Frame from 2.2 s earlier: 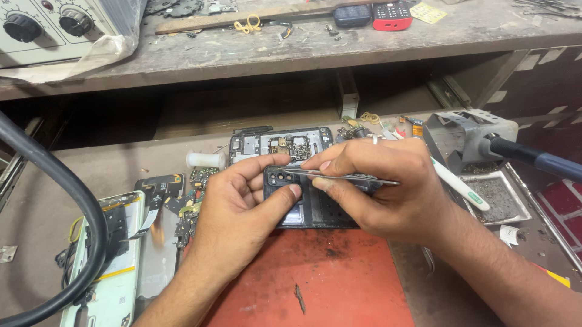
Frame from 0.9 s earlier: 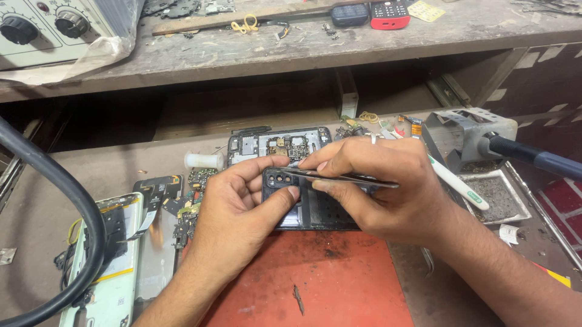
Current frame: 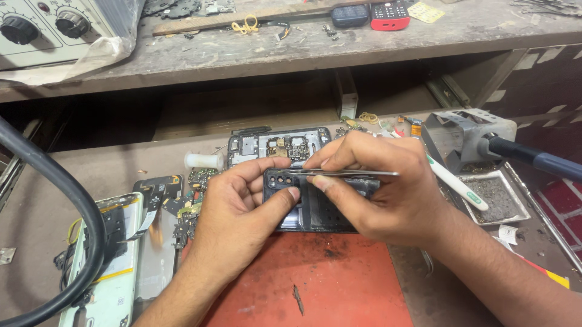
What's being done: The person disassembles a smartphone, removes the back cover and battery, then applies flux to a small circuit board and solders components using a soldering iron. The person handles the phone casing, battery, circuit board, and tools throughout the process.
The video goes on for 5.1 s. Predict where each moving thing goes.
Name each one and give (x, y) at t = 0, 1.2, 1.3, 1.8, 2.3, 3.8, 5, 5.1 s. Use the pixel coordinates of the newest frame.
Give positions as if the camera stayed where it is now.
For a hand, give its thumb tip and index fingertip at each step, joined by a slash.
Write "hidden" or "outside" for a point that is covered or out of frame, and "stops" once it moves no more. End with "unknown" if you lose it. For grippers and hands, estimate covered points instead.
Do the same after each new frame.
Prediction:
black and blue phone back cover: (326, 201) (325, 197) (313, 188) (260, 146) (264, 146) (247, 135) (322, 202) (319, 201)
phone body with battery: hidden hidden (316, 197) (316, 197) (316, 197) (366, 141) (336, 125) (330, 130)
straight metal tweezers: (341, 173) (399, 126) (425, 98) (360, 121) hidden hidden hidden hidden
left hand: (293, 192)/(295, 163) (284, 186)/(287, 158) (270, 178)/(271, 152) (209, 146)/(213, 126) (213, 146)/(216, 123) (195, 139)/(200, 122) (265, 187)/(280, 177) (258, 187)/(278, 176)
right hand: (323, 180)/(331, 173) (361, 131)/(378, 115) (401, 103)/(416, 90) (367, 130)/(372, 129) (388, 141)/(394, 128) (370, 131)/(365, 124) (356, 132)/(350, 120) (353, 140)/(346, 127)

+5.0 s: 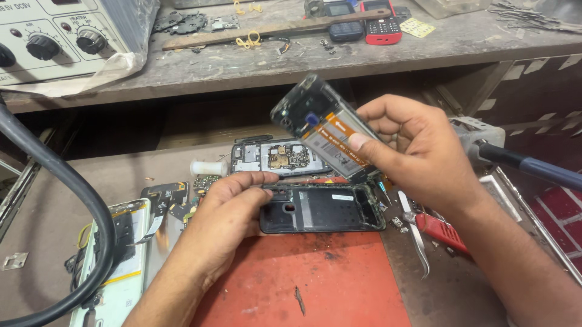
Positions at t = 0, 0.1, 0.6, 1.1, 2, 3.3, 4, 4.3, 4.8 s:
black and blue phone back cover: (321, 208) (319, 206) (313, 199) (312, 199) (309, 204) (308, 179) (306, 170) stops
phone body with battery: (335, 133) (328, 137) (322, 153) (318, 162) (309, 186) (309, 177) (306, 178) (306, 173) (306, 178)
left hand: (266, 193)/(280, 183) (260, 193)/(279, 182) (249, 189)/(272, 178) (249, 187)/(275, 178) (247, 187)/(272, 177) (263, 183)/(265, 155) (262, 182)/(259, 166) (267, 173)/(270, 158) (270, 179)/(276, 167)
right hand: (353, 140)/(348, 128) (350, 147)/(343, 134) (337, 162)/(332, 147) (331, 172)/(326, 159) (327, 200)/(316, 189) (346, 149)/(339, 126) (353, 161)/(350, 155) (351, 157)/(344, 145) (344, 159)/(339, 158)

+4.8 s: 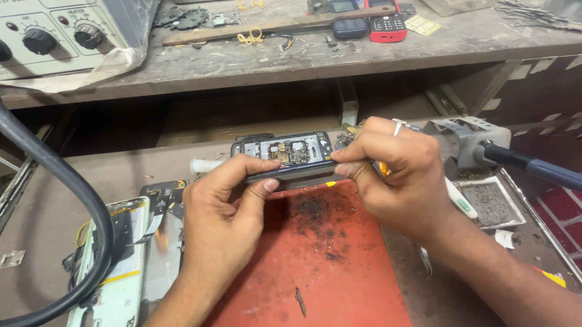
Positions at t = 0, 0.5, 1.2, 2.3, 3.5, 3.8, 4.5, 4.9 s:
black and blue phone back cover: (307, 169) (303, 179) (302, 159) (317, 171) (321, 172) (319, 168) (312, 161) (322, 178)
phone body with battery: (307, 177) (303, 186) (304, 167) (318, 178) (323, 181) (319, 178) (313, 170) (324, 184)
left hand: (271, 178)/(277, 166) (287, 183)/(290, 172) (273, 173)/(273, 160) (303, 182)/(301, 158) (302, 174)/(305, 165) (301, 172)/(308, 162) (291, 170)/(294, 152) (303, 178)/(311, 168)
right hand: (346, 158)/(341, 158) (321, 189)/(315, 174) (331, 174)/(334, 138) (339, 169)/(340, 155) (336, 172)/(339, 163) (334, 176)/(336, 161) (325, 171)/(333, 148) (319, 191)/(327, 165)

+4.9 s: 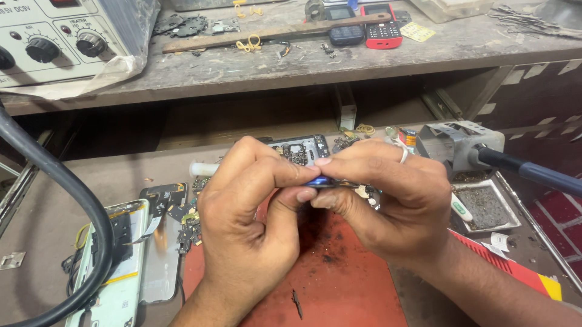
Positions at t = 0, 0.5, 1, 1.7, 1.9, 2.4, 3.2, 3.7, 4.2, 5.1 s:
black and blue phone back cover: (320, 182) (321, 191) (305, 172) (301, 188) (301, 195) (292, 170) (307, 185) (302, 168) (299, 167) (299, 162)
phone body with battery: (322, 188) (322, 197) (307, 182) (304, 194) (305, 200) (292, 180) (308, 193) (302, 176) (300, 175) (299, 168)
left hand: (301, 182)/(309, 172) (303, 195)/(311, 187) (287, 166)/(288, 154) (295, 189)/(296, 182) (296, 194)/(299, 192) (259, 167)/(260, 159) (289, 188)/(298, 180) (270, 176)/(274, 162) (263, 176)/(267, 164) (255, 173)/(257, 164)
right hand: (317, 195)/(325, 169) (327, 191)/(334, 187) (308, 191)/(308, 161) (315, 190)/(320, 188) (321, 189)/(325, 195) (317, 178)/(320, 161) (334, 182)/(321, 179) (328, 171)/(331, 153) (330, 174)/(334, 140) (337, 157)/(339, 140)

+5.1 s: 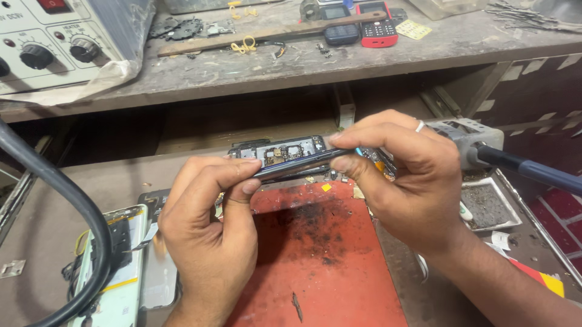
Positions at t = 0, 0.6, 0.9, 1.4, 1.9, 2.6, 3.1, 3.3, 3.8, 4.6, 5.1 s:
black and blue phone back cover: (296, 163) (310, 158) (287, 163) (294, 172) (292, 173) (331, 127) (336, 131) (336, 128) (340, 125) (322, 150) (318, 153)
phone body with battery: (296, 169) (308, 168) (291, 178) (296, 178) (293, 180) (331, 126) (336, 130) (336, 127) (343, 121) (323, 147) (318, 151)
small black SIM tray: hidden hidden hidden hidden hidden (241, 225) (241, 225) (241, 225) (250, 188) (266, 126) (263, 133)
left hand: (252, 176)/(254, 166) (281, 177)/(280, 154) (277, 183)/(267, 159) (281, 179)/(264, 151) (266, 178)/(266, 171) (246, 206)/(229, 203) (246, 220)/(239, 212) (222, 207)/(221, 201) (233, 239)/(233, 224) (259, 142)/(257, 121) (260, 147)/(256, 132)
right hand: (334, 157)/(336, 141) (331, 166)/(332, 151) (322, 198)/(333, 134) (328, 173)/(324, 157) (322, 180)/(318, 159) (354, 124)/(334, 133) (357, 124)/(336, 132) (359, 122)/(337, 130) (364, 108)/(350, 142) (332, 142)/(319, 149) (321, 155)/(319, 152)

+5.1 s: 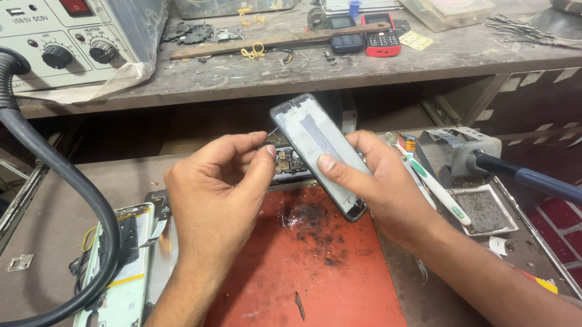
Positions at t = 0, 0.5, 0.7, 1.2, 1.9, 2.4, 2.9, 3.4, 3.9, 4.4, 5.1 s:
black and blue phone back cover: (322, 156) (328, 156) (326, 157) (326, 159) (320, 164) (314, 168) (323, 159) (319, 163) (318, 162) (317, 166) (316, 172)
phone body with battery: (322, 154) (328, 154) (326, 156) (326, 157) (320, 162) (314, 166) (323, 158) (319, 161) (318, 161) (317, 166) (316, 171)
small black SIM tray: (270, 135) (269, 135) (272, 134) (264, 136) (265, 139) (267, 140) (269, 140) (268, 143) (266, 144) (269, 146) (268, 154)
left hand: (265, 149)/(262, 134) (264, 150)/(266, 130) (265, 152)/(264, 134) (252, 145)/(258, 138) (254, 147)/(260, 144) (261, 155)/(269, 158) (257, 145)/(265, 143) (256, 147)/(265, 147) (253, 143)/(262, 121) (263, 152)/(263, 116) (260, 155)/(261, 124)
right hand: (324, 159)/(322, 156) (319, 168)/(330, 153) (314, 191)/(331, 154) (319, 176)/(322, 156) (311, 188)/(317, 160) (305, 205)/(321, 163) (311, 185)/(325, 156) (307, 192)/(322, 159) (308, 195)/(325, 158) (310, 203)/(319, 168) (309, 212)/(316, 171)

